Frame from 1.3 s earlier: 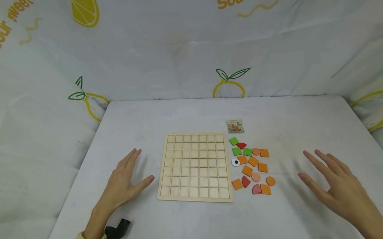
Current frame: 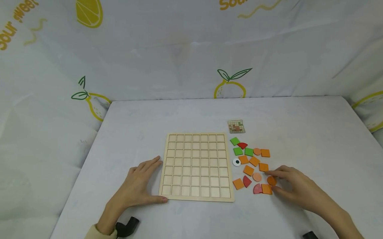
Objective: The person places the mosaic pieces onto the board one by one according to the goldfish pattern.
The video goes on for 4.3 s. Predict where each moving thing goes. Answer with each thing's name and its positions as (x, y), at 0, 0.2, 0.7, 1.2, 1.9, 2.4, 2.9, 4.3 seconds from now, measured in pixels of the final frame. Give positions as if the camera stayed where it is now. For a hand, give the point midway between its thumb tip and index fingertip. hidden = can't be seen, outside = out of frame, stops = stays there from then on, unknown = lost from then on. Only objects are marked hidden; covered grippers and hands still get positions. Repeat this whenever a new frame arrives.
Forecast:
orange round tile: (272, 181) (272, 181) (272, 180) (256, 173) (219, 172) (187, 167) (170, 171) (169, 170)
right hand: (274, 185) (273, 186) (273, 184) (258, 177) (221, 175) (189, 170) (172, 173) (169, 173)

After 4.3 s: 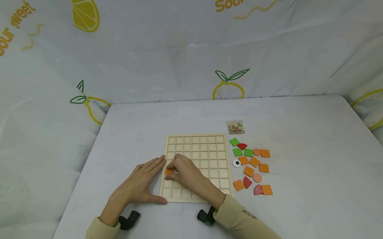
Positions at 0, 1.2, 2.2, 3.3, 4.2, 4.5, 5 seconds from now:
salmon round tile: (257, 178) (257, 178) (257, 178) (258, 177) (236, 163) (216, 158) (195, 155)
right hand: (169, 176) (208, 166) (260, 178) (260, 181) (238, 165) (219, 160) (197, 158)

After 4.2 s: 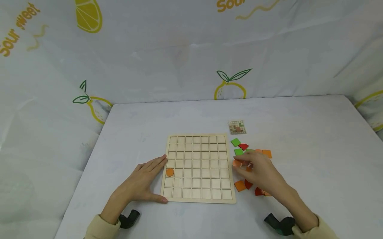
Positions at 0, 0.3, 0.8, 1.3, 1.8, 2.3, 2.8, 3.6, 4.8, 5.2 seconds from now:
salmon round tile: (237, 163) (217, 158) (195, 156) (188, 155) (177, 154) (172, 155) stops
right hand: (238, 165) (219, 160) (198, 158) (189, 157) (179, 155) (174, 156) (174, 156) (175, 156) (248, 146) (260, 148)

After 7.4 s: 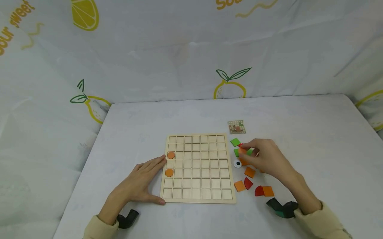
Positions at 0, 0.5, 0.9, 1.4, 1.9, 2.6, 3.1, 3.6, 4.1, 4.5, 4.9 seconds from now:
salmon round tile: (243, 151) (232, 154) (221, 159) (205, 165) (186, 172) (178, 182) stops
right hand: (245, 154) (234, 157) (224, 162) (207, 167) (188, 174) (180, 185) (180, 185) (193, 181) (226, 177) (244, 182) (250, 186)

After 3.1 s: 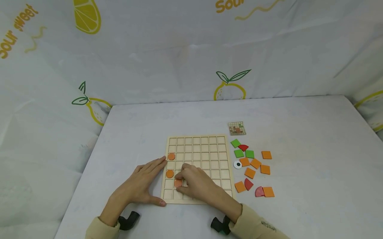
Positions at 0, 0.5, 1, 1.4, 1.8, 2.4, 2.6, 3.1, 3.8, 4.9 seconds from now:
red quarter-circle tile: (248, 184) (248, 184) (248, 184) (248, 184) (248, 184) (250, 184) (250, 184) (242, 179) (216, 175) (188, 182)
right hand: (180, 186) (193, 182) (226, 177) (244, 182) (250, 187) (252, 190) (252, 190) (245, 184) (218, 178) (190, 184)

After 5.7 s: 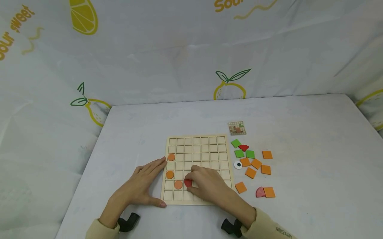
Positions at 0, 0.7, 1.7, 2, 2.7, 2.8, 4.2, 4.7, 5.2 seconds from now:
white round eye tile: (238, 165) (238, 165) (238, 165) (238, 165) (238, 165) (238, 165) (206, 167) (193, 171) (189, 174)
right hand: (191, 186) (197, 185) (237, 168) (241, 167) (241, 169) (240, 169) (209, 170) (196, 175) (192, 177)

